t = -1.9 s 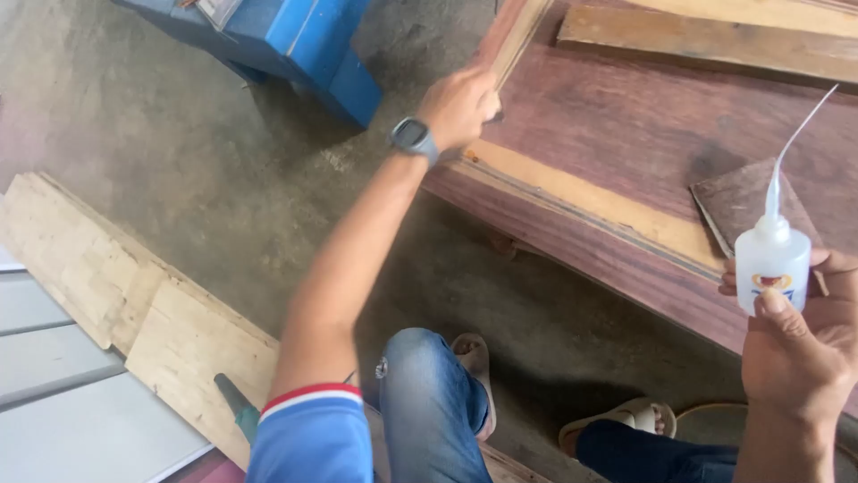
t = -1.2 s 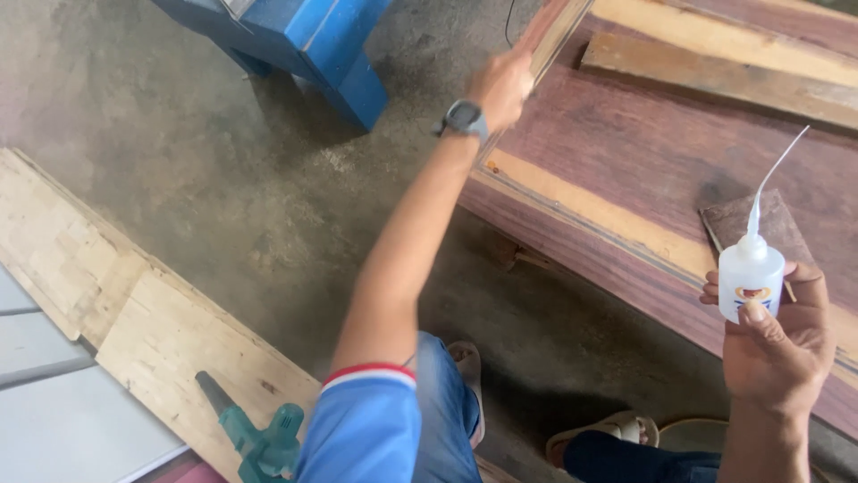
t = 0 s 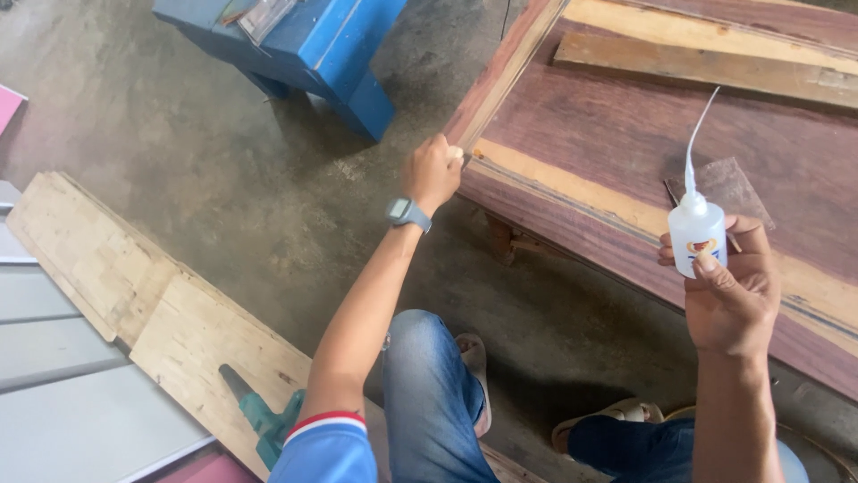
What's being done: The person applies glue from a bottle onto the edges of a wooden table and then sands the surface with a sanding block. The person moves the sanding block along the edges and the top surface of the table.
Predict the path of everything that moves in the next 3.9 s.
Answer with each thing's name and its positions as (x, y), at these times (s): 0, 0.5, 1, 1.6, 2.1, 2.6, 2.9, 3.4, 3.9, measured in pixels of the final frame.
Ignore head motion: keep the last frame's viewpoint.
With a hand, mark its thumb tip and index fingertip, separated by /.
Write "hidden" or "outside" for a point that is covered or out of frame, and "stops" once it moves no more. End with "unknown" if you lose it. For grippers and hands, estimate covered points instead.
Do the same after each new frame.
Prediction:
white glue bottle with long nozzle: (697, 235) (725, 237) (724, 238) (731, 241) (742, 243) (782, 242) (773, 238) (761, 238) (766, 237)
small wooden sanding block: (460, 156) (445, 144) (448, 140) (449, 145) (462, 143) (405, 128) (431, 152) (469, 177) (461, 171)
left hand: (454, 157)/(444, 158) (445, 137)/(439, 161) (451, 129)/(442, 156) (447, 129)/(448, 149) (464, 123)/(459, 143) (396, 116)/(402, 115) (434, 158)/(428, 127) (477, 180)/(476, 161) (451, 183)/(456, 164)
right hand: (703, 261)/(713, 229) (731, 267)/(746, 228) (731, 266)/(744, 229) (738, 271)/(753, 232) (751, 277)/(762, 232) (791, 277)/(801, 232) (782, 270)/(795, 229) (770, 269)/(784, 228) (774, 265)/(784, 227)

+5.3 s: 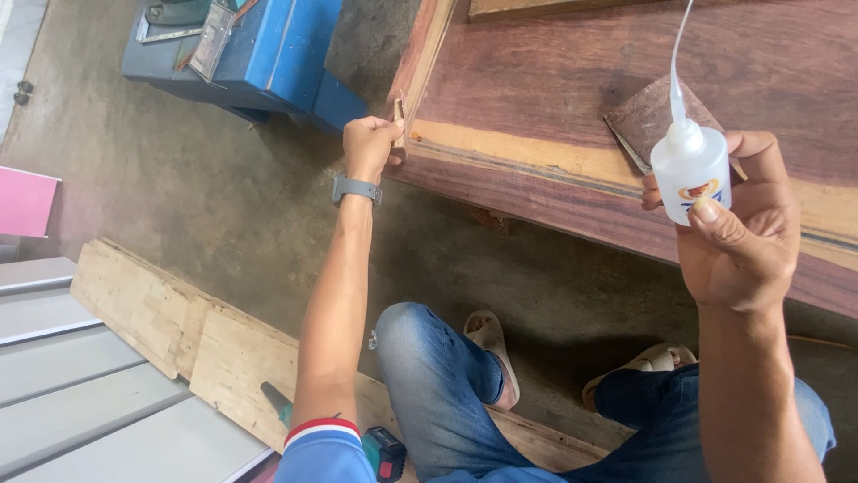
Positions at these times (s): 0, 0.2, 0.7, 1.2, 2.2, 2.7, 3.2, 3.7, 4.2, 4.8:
white glue bottle with long nozzle: (690, 173) (692, 173) (695, 172) (612, 182) (530, 151) (630, 20) (616, 24) stops
small wooden sanding block: (398, 126) (398, 124) (399, 121) (350, 157) (381, 156) (344, 170) (362, 159) (416, 158) (441, 158) (439, 132)
left hand: (403, 123)/(404, 130) (403, 121)/(404, 129) (403, 119)/(403, 127) (349, 165)/(350, 167) (376, 161)/(383, 145) (333, 171)/(348, 163) (364, 155)/(350, 156) (404, 154)/(410, 166) (376, 151)/(376, 144) (375, 151)/(377, 144)
right hand: (700, 207)/(714, 153) (701, 208)/(715, 154) (705, 209)/(720, 154) (630, 206)/(636, 166) (539, 176)/(551, 126) (609, 44)/(651, 12) (543, 85)/(592, 45) (431, 177)/(428, 163) (441, 173)/(448, 154) (447, 142)/(454, 148)

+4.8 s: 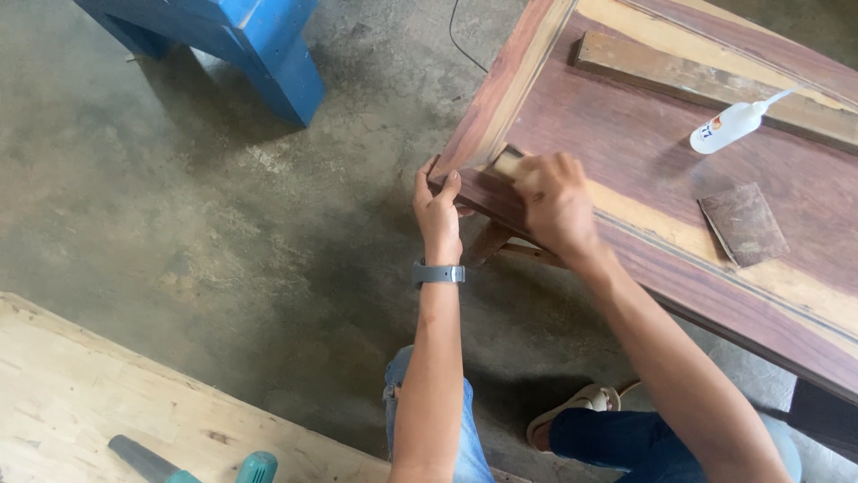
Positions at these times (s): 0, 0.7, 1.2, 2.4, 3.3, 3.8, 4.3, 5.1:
small wooden sanding block: (513, 166) (546, 103) (535, 110) (522, 149) (521, 125) (523, 110) (517, 129) (518, 85)
right hand: (521, 179)/(526, 188) (556, 103)/(546, 100) (524, 93)/(555, 125) (527, 163)/(530, 158) (515, 138)/(513, 121) (516, 123)/(516, 117) (505, 155)/(511, 123) (529, 100)/(505, 74)

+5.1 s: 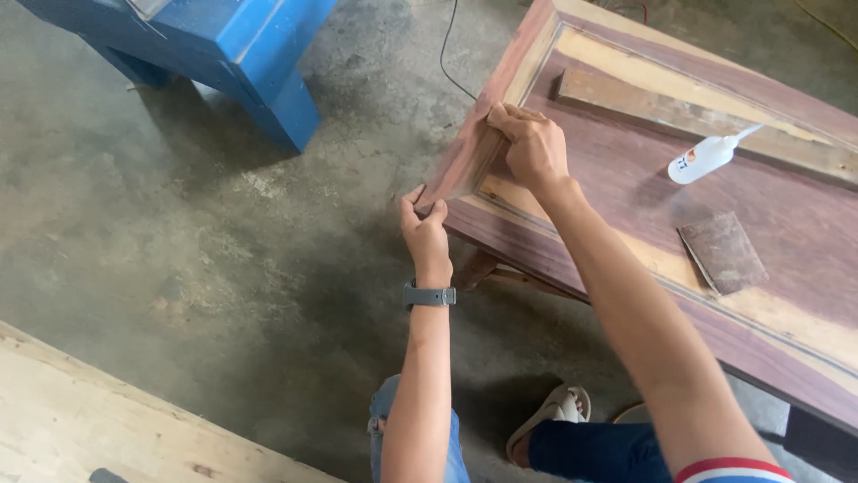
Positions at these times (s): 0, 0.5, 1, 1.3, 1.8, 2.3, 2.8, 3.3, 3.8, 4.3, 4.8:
small wooden sanding block: (501, 119) (492, 116) (497, 150) (515, 118) (545, 128) (571, 119) (503, 172) (507, 163) (489, 193) (476, 201) (487, 195)
left hand: (438, 198)/(422, 187) (432, 199)/(415, 169) (645, 453)/(653, 448) (649, 462)/(658, 460) (621, 416)/(618, 420) (615, 411)/(611, 420) (609, 411)/(608, 424) (613, 412)/(612, 421) (612, 410)/(608, 420) (608, 403)/(607, 418) (607, 403)/(605, 420)
right hand: (512, 133)/(488, 109) (494, 128)/(479, 113) (491, 152)/(506, 166) (546, 139)/(527, 136) (571, 146)/(543, 129) (588, 127)/(576, 103) (501, 163)/(493, 169) (499, 153)/(493, 154) (500, 190)/(471, 188) (485, 191)/(458, 182) (473, 196)/(475, 194)

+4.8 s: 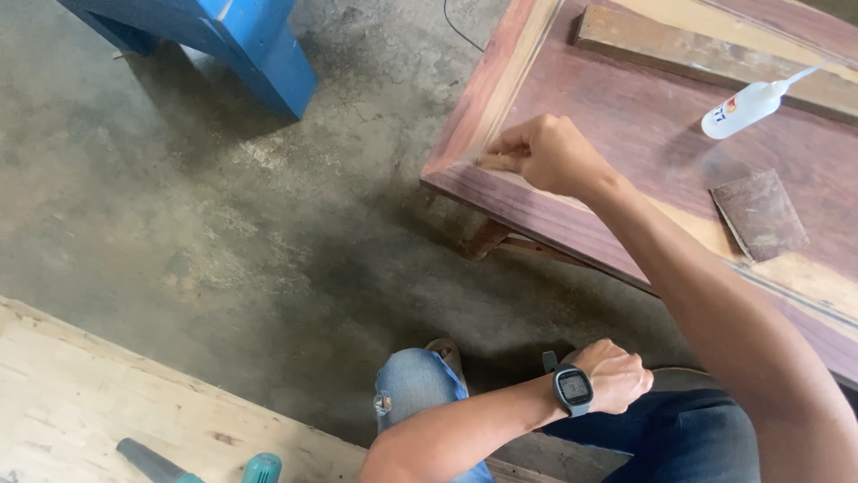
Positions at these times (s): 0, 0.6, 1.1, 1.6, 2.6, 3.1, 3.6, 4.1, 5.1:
small wooden sanding block: (500, 161) (491, 143) (660, 158) outside (849, 267) hidden hidden hidden hidden
left hand: (625, 375)/(623, 391) (626, 376)/(621, 386) (652, 344)/(672, 332) (484, 192)/(469, 153) (458, 187)/(463, 146) (468, 193)/(477, 157) (467, 199)/(507, 152) (468, 202)/(506, 159) (465, 198)/(504, 160)
right hand: (484, 162)/(487, 159) (490, 133)/(472, 138) (652, 161)/(646, 141) outside (833, 270)/outside (808, 243)/(816, 238) (702, 148)/(773, 78) (711, 128)/(746, 116) (707, 132)/(748, 126)

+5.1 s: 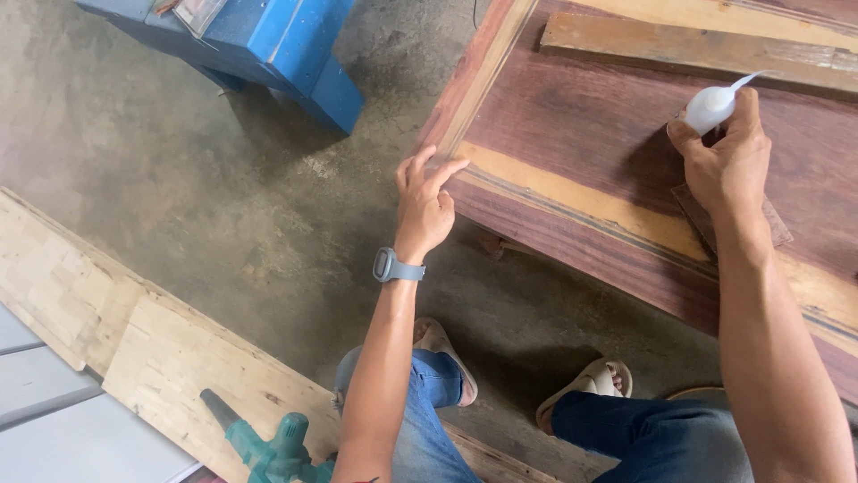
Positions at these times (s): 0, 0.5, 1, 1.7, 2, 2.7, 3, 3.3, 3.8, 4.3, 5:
white glue bottle with long nozzle: (708, 111) (712, 110) (579, 150) (571, 150) (571, 150) (570, 149) (570, 149) (568, 149) (570, 149) (610, 161) (697, 105)
left hand: (433, 198)/(465, 164) (434, 195)/(452, 137) (445, 194)/(430, 135) (449, 192)/(432, 133) (449, 193)/(434, 133) (449, 193)/(434, 132) (449, 192)/(435, 130) (449, 192)/(433, 132) (449, 191)/(436, 131) (449, 191)/(442, 150) (474, 179)/(434, 139)
right hand: (675, 126)/(717, 116) (684, 123)/(712, 99) (568, 141)/(570, 131) (560, 129)/(576, 147) (559, 126)/(575, 147) (560, 127)/(573, 148) (559, 126)/(573, 147) (558, 125)/(571, 145) (560, 127)/(576, 146) (615, 168)/(615, 146) (697, 109)/(706, 98)

